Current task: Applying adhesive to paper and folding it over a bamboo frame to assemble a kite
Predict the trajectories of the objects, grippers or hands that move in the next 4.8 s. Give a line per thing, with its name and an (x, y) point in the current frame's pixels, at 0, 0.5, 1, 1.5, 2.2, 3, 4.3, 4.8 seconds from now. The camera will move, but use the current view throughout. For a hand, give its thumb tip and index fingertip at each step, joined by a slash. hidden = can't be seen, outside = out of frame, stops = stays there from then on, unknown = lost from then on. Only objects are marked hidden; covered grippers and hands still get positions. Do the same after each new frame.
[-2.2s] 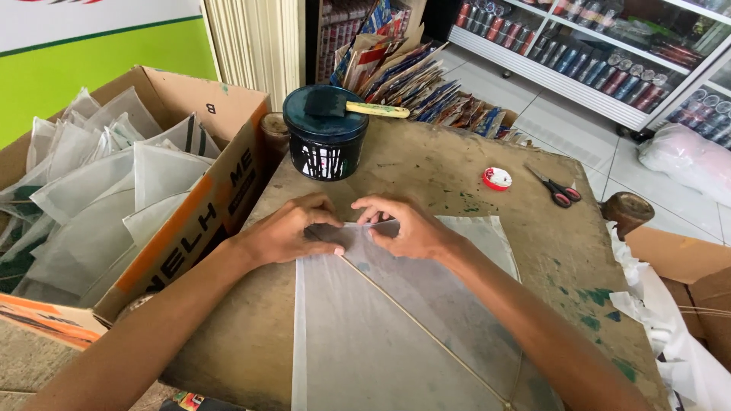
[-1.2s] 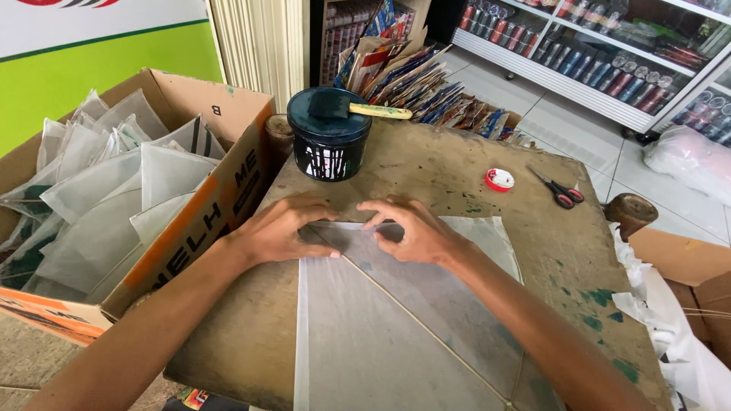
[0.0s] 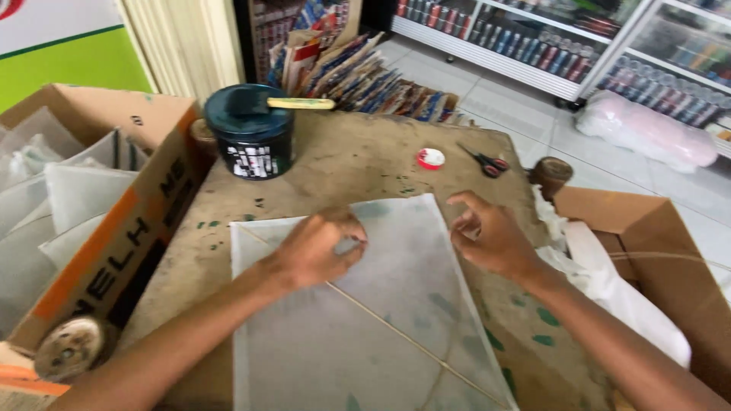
white paper kite with bamboo frame: (356, 314) (352, 308) (356, 305) (352, 300) (304, 295) (356, 226) (352, 197) (339, 251)
left hand: (363, 251)/(367, 243) (432, 347)/(435, 355) (431, 358)/(430, 366) (427, 339)/(430, 349) (551, 367)/(562, 321) (590, 157)/(631, 123) (390, 389)/(438, 317) outside/(440, 360)
right hand: (449, 233)/(444, 202) (468, 268)/(458, 241) (465, 262)/(458, 237) (473, 256)/(448, 240) (457, 237)/(459, 190) (475, 236)/(487, 197) (478, 259)/(493, 206) (459, 280)/(468, 229)

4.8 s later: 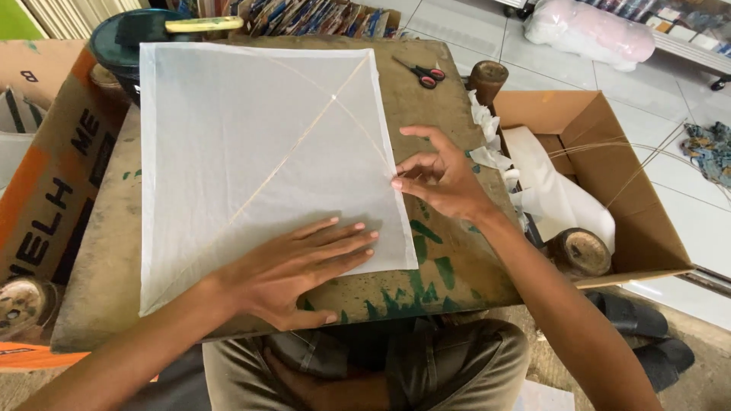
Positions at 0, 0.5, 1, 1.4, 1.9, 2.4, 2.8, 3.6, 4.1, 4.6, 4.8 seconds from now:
white paper kite with bamboo frame: (272, 171) (278, 189) (290, 200) (296, 211) (294, 223) (295, 227) (296, 224) (295, 225) (290, 227) stops
left hand: (340, 321)/(376, 250) (331, 337)/(372, 275) (335, 342)/(378, 292) (335, 332)/(373, 292) (340, 326)/(373, 293) (336, 328)/(371, 298) (315, 322)/(369, 302) (268, 350)/(299, 316) (260, 354)/(287, 321) (218, 345)/(227, 327) (232, 288)/(202, 308)
right hand: (393, 182)/(399, 133) (401, 203)/(406, 155) (413, 215)/(418, 165) (413, 220)/(416, 173) (401, 277)/(391, 250) (406, 331)/(390, 301) (405, 333)/(390, 305) (390, 340)/(377, 311) (316, 356)/(290, 332) (321, 333)/(310, 300) (356, 196)/(351, 168)

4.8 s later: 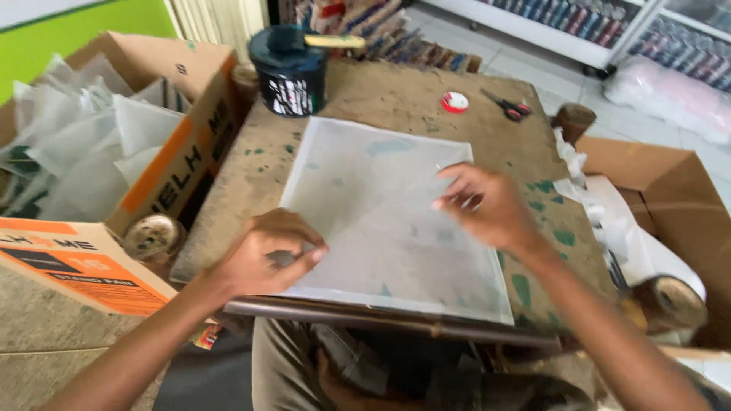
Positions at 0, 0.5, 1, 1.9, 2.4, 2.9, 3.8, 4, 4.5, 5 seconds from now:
white paper kite with bamboo frame: (391, 215) (381, 211) (386, 210) (411, 186) (464, 57) (489, 25) (490, 3) outside (527, 17) (574, 20)
left hand: (326, 255)/(296, 269) (360, 236)/(337, 231) (363, 238)/(334, 238) (337, 184)/(339, 191) (335, 129)/(335, 105) (352, 178)/(364, 133) (374, 197)/(380, 180) (373, 203)/(382, 179) outside outside
right hand: (439, 202)/(438, 176) (460, 140)/(461, 129) (468, 147)/(456, 136) (501, 86)/(497, 68) outside outside outside outside outside outside

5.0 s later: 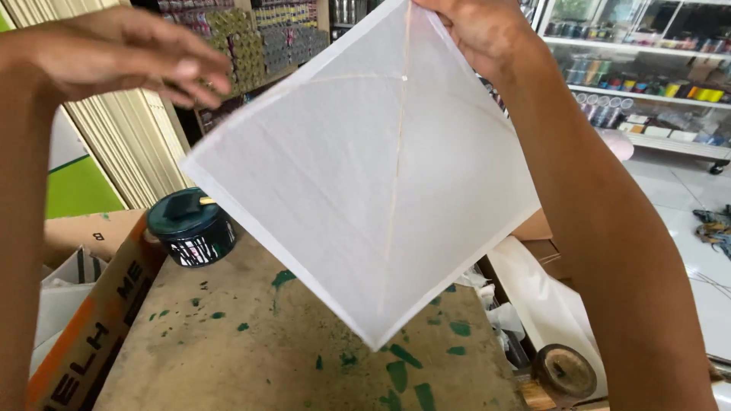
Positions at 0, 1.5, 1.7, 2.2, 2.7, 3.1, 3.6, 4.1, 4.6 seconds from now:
white paper kite with bamboo frame: (383, 171) (325, 198) (311, 207) (288, 255) (298, 271) (289, 306) (285, 309) (276, 319) (245, 338)
left hand: (194, 76)/(228, 75) (309, 40)/(307, 33) (279, 49)/(271, 42) (232, 158)/(221, 152) (216, 217)/(208, 219) (199, 250)/(199, 258) (191, 271)/(184, 275) (169, 290)/(171, 282) (238, 325)/(231, 282)
right hand: outside (414, 109)/(403, 77) (421, 117)/(413, 86) (387, 160)/(384, 135) (367, 168)/(365, 145) (350, 219)/(356, 196) (338, 237)/(338, 214) (333, 242)/(329, 223) (292, 260)/(288, 244)

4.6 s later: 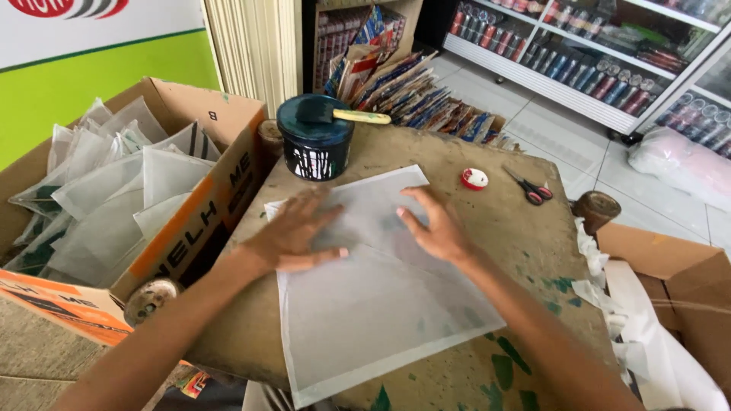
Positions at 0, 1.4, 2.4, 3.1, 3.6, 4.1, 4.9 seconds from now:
white paper kite with bamboo frame: (371, 280) (360, 223) stops
black foam brush with yellow handle: (342, 114) (344, 108) (368, 99) (366, 114) (346, 124) (330, 137) (334, 126)
round blue tub lid: (314, 118) (322, 111) (321, 109) (313, 88) (329, 89) stops
left hand: (347, 258)/(341, 210) (334, 136)/(299, 74) (330, 135)/(303, 87) (304, 92)/(295, 79) (304, 104)/(311, 73) (297, 111)/(310, 74) (300, 112)/(310, 72)
right hand: (401, 208)/(399, 189) (372, 97)/(362, 107) (406, 108)/(403, 102) (392, 124)/(386, 108) (360, 143)/(355, 123) (338, 150)/(334, 142) (344, 144)/(338, 124)

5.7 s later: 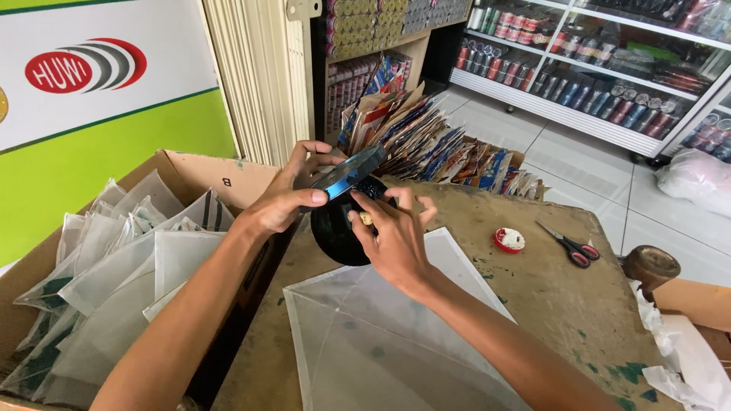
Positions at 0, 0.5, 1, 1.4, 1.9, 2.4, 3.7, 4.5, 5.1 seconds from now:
black foam brush with yellow handle: (362, 216) (356, 224) (357, 212) (347, 224) (354, 216) (361, 219) (364, 221) (412, 188) (438, 183)
round blue tub lid: (348, 174) (345, 174) (349, 173) (351, 174) (349, 173) (355, 175) (353, 174) (325, 167) (347, 189)
left hand: (322, 199)/(328, 148) (319, 197)/(325, 149) (321, 197)/(325, 149) (322, 200)/(327, 149) (320, 198)/(325, 150) (324, 201)/(330, 149) (323, 199)/(324, 148) (322, 172)/(306, 157) (359, 217)/(329, 162)
right hand: (355, 214)/(351, 197) (349, 223)/(346, 209) (354, 217)/(354, 201) (344, 226)/(341, 221) (357, 220)/(356, 200) (355, 218)/(353, 200) (364, 224)/(362, 207) (449, 191)/(436, 202) (482, 193)/(469, 207)

